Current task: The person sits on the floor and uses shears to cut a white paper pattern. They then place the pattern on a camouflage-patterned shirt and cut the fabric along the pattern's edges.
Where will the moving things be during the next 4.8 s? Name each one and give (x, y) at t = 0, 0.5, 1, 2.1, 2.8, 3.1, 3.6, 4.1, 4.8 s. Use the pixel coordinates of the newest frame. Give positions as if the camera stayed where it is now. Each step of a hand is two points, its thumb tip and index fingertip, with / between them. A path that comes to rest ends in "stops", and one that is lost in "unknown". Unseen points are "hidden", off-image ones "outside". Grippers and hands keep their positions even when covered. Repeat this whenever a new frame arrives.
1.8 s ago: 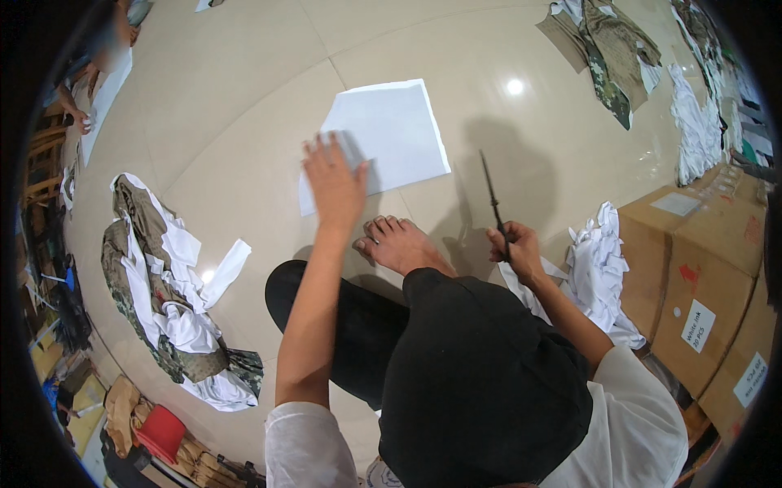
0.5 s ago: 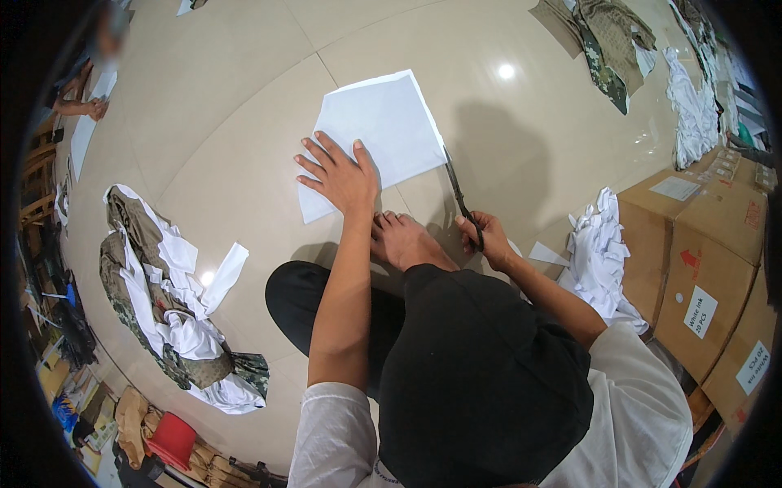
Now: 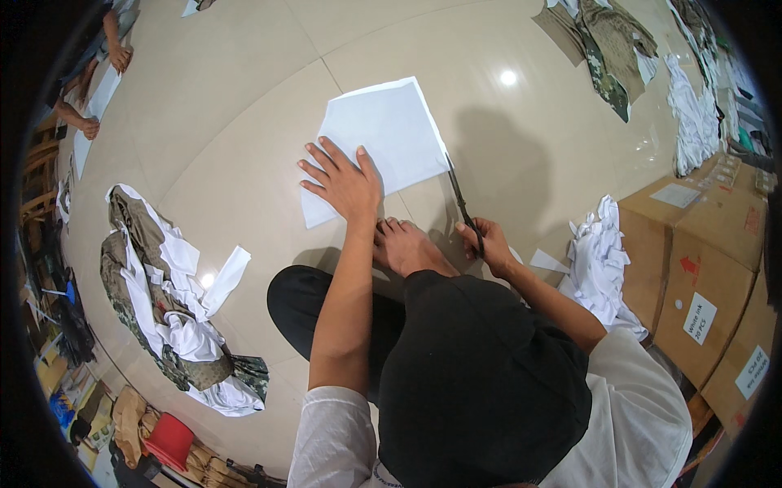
black shears: (462, 205) (462, 204) (461, 204) (460, 199) (458, 191) (458, 192) (457, 194) (454, 184) (454, 184)
right hand: (457, 224)/(468, 238) (457, 223)/(468, 237) (456, 225)/(468, 238) (456, 220)/(468, 234) (454, 216)/(466, 226) (454, 216)/(465, 226) (452, 218)/(464, 229) (450, 208)/(460, 220) (449, 208)/(460, 219)

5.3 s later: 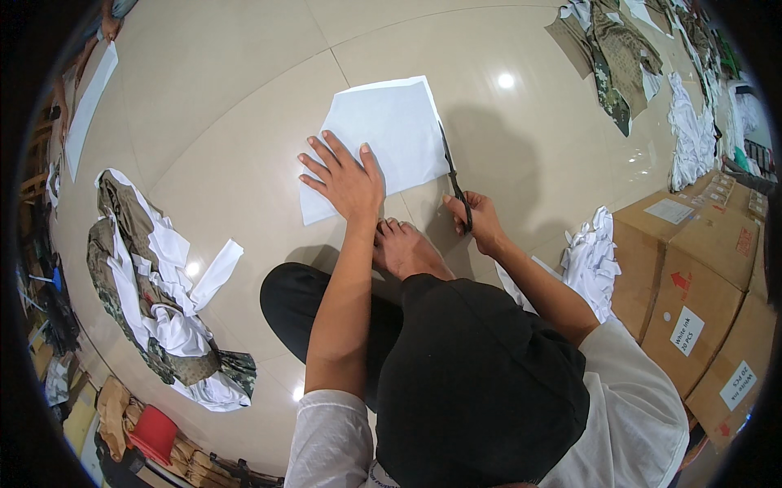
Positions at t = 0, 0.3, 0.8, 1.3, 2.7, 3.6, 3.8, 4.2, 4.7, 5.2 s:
black shears: (453, 174) (454, 175) (452, 177) (451, 172) (447, 159) (445, 150) (445, 150) (441, 142) (440, 137) (441, 134)
right hand: (446, 199)/(457, 210) (445, 198)/(458, 210) (445, 200)/(456, 211) (445, 197)/(456, 209) (440, 180)/(452, 193) (437, 173)/(452, 184) (437, 173)/(450, 184) (434, 162)/(446, 176) (433, 158)/(445, 172) (433, 155)/(446, 170)

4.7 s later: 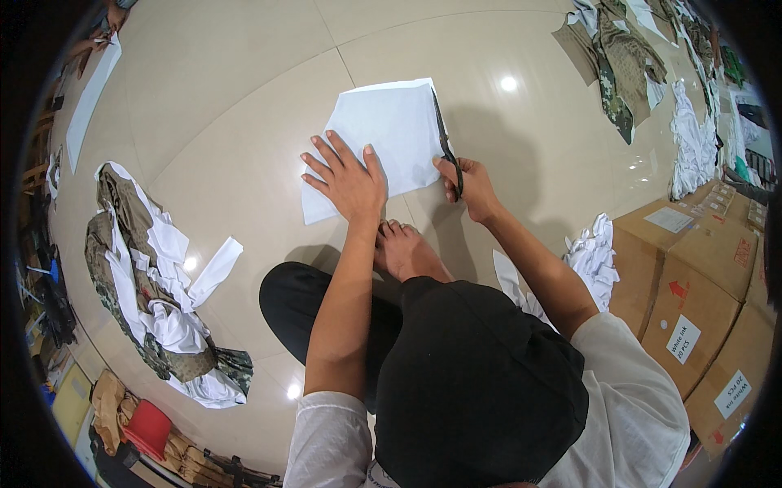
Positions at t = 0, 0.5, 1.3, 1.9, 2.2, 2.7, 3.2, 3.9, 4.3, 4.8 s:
black shears: (445, 140) (445, 137) (444, 136) (448, 138) (446, 127) (443, 124) (442, 124) (544, 221) (535, 241) (483, 220)
white pattern piece: (380, 142) hidden hidden (380, 140) hidden hidden hidden (368, 145) (361, 138) (371, 125)
thin white offcut strip: hidden hidden hidden hidden (440, 103) (440, 103) (440, 103) (526, 193) (540, 202) (540, 202)
right hand: (437, 160)/(448, 175) (437, 157)/(450, 173) (437, 159)/(448, 172) (441, 161)/(455, 174) (441, 150)/(455, 164) (436, 145)/(450, 158) (435, 145)/(447, 159) (525, 234)/(529, 245) (523, 261)/(528, 269) (482, 244)/(495, 251)

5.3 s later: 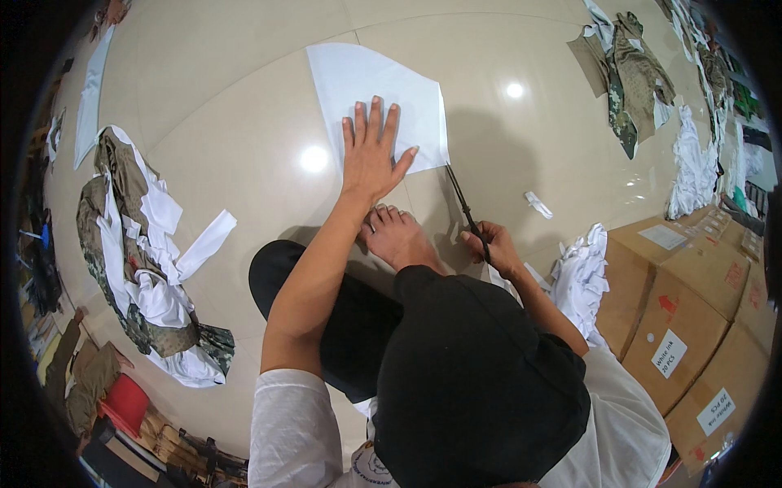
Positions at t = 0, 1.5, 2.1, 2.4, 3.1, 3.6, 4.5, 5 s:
black shears: (467, 211) (473, 203) (473, 198) (471, 197) (472, 195) (471, 195) (465, 185) (464, 188)
left hand: (414, 150)/(391, 106) (424, 168)/(423, 154) (385, 131)/(366, 102) unknown
right hand: (462, 235)/(478, 244) (468, 226)/(483, 237) (471, 221)/(487, 231) (469, 221)/(487, 230) (471, 220)/(485, 229) (472, 221)/(485, 230) (463, 211)/(478, 222) (460, 213)/(471, 224)

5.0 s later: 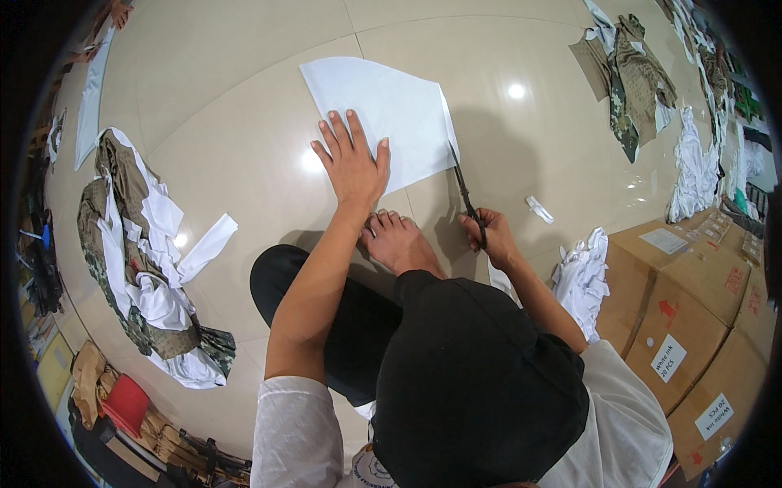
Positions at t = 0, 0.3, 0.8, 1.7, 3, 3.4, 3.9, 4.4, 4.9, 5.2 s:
black shears: (464, 193) (460, 195) (459, 195) (459, 184) (456, 178) (456, 178) (457, 179) (454, 166) (453, 167) (452, 161)
right hand: (460, 217)/(472, 229) (453, 219)/(461, 230) (453, 220)/(461, 232) (454, 212)/(462, 222) (449, 206)/(457, 216) (449, 206)/(457, 216) (449, 206)/(457, 215) (447, 196)/(455, 205) (447, 197)/(456, 207) (446, 190)/(455, 202)

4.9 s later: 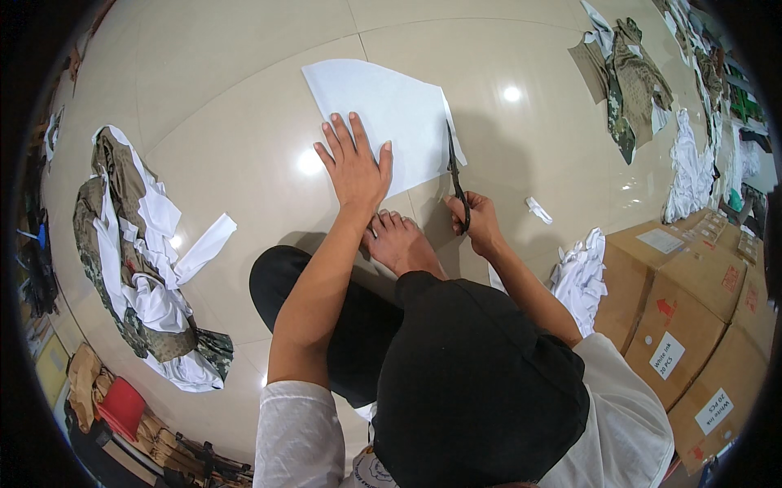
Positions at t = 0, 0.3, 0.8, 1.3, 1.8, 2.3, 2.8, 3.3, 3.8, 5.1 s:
black shears: (453, 168) (452, 162) (451, 158) (450, 148) (450, 143) (450, 142) (447, 135) (485, 174) (542, 278) (536, 283)
white pattern piece: hidden (383, 122) hidden hidden hidden hidden hidden (383, 125) (433, 177) (639, 97)
thin white offcut strip: (458, 146) (458, 146) (458, 146) (458, 146) (458, 146) (458, 146) (458, 146) (472, 165) (545, 238) (545, 238)
right hand: (447, 198)/(456, 208) (446, 191)/(455, 203) (443, 187)/(453, 199) (442, 175)/(452, 188) (441, 171)/(451, 183) (442, 168)/(451, 179) (440, 160)/(450, 172) (474, 199)/(480, 207) (521, 291)/(525, 301) (520, 294)/(525, 306)

